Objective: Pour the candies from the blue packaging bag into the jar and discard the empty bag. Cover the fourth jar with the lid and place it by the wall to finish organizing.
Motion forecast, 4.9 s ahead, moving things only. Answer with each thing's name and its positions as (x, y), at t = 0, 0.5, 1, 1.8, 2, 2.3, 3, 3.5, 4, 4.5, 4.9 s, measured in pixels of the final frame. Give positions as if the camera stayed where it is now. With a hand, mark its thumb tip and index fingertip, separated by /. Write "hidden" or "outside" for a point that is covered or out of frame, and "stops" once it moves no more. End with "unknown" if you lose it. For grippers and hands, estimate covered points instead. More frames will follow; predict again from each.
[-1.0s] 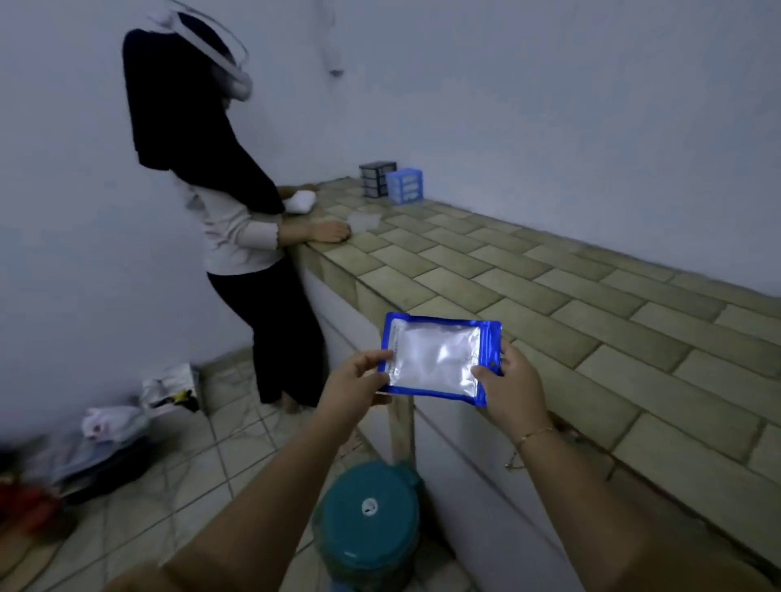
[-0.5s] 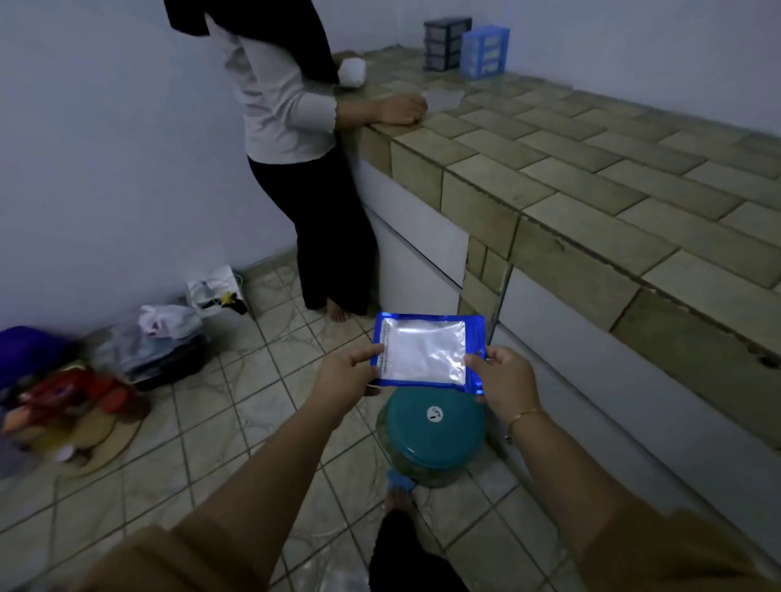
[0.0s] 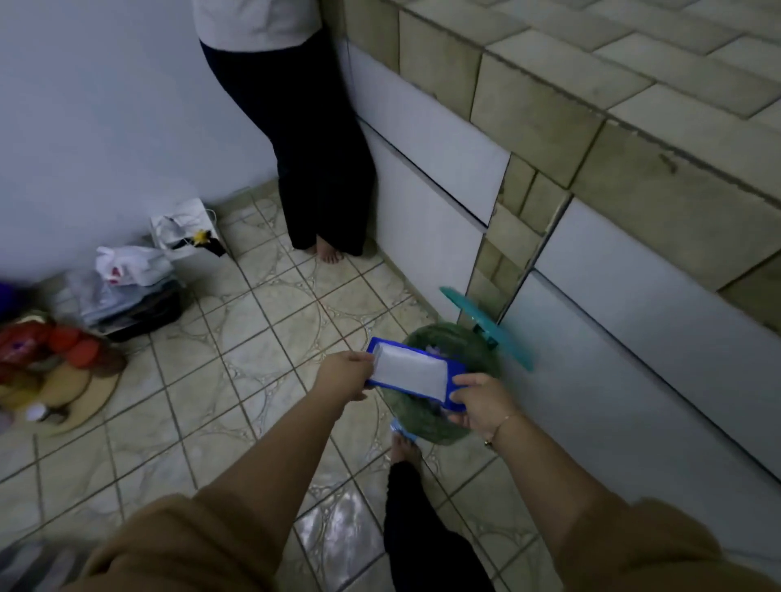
blue packaging bag with clear window: (415, 372) (430, 378) (445, 388) hidden hidden hidden hidden hidden hidden hidden hidden
left hand: (368, 362)/(374, 361) (401, 373)/(398, 368) (426, 355)/(418, 348) outside outside unknown
right hand: (452, 402)/(452, 384) (454, 408)/(454, 399) (473, 391)/(463, 386) outside outside unknown

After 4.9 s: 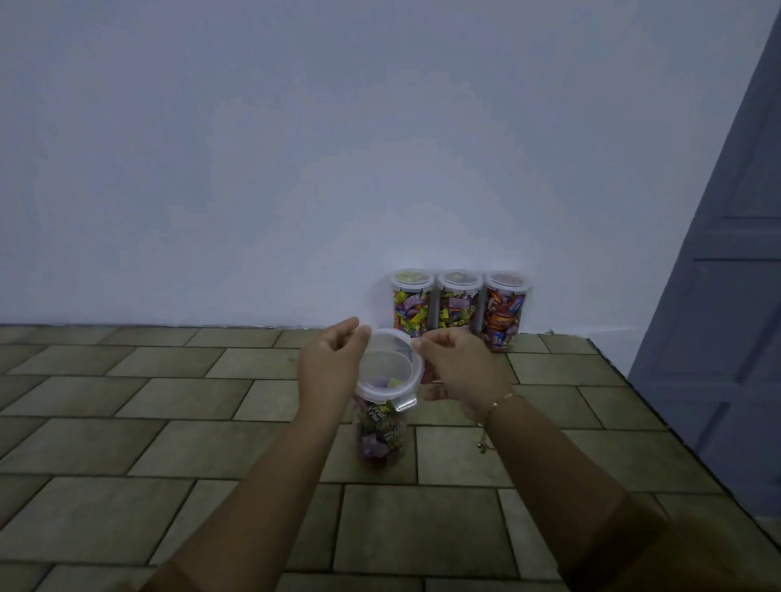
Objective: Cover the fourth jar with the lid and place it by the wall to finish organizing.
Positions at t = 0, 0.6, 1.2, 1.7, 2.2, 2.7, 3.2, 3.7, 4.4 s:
clear round jar lid with white rim: (388, 365) (384, 367) (407, 370) (404, 372) (405, 374) (405, 374) (405, 373) (393, 356) (363, 285)
clear jar of candies: (383, 415) (383, 415) (406, 418) (403, 419) (403, 420) (403, 420) (402, 421) (390, 402) (367, 316)
left hand: (363, 325)/(355, 317) (366, 339)/(365, 334) (384, 350)/(380, 338) (382, 351)/(388, 341) (381, 351)/(390, 345) (376, 352)/(388, 354) (374, 351)/(386, 356) (406, 393)/(380, 330) (378, 298)/(344, 273)
right hand: (414, 336)/(416, 341) (404, 346)/(411, 345) (427, 346)/(424, 348) (427, 346)/(419, 355) (426, 346)/(426, 372) (424, 346)/(419, 363) (416, 410)/(414, 355) (407, 388)/(408, 335) (409, 292)/(410, 265)

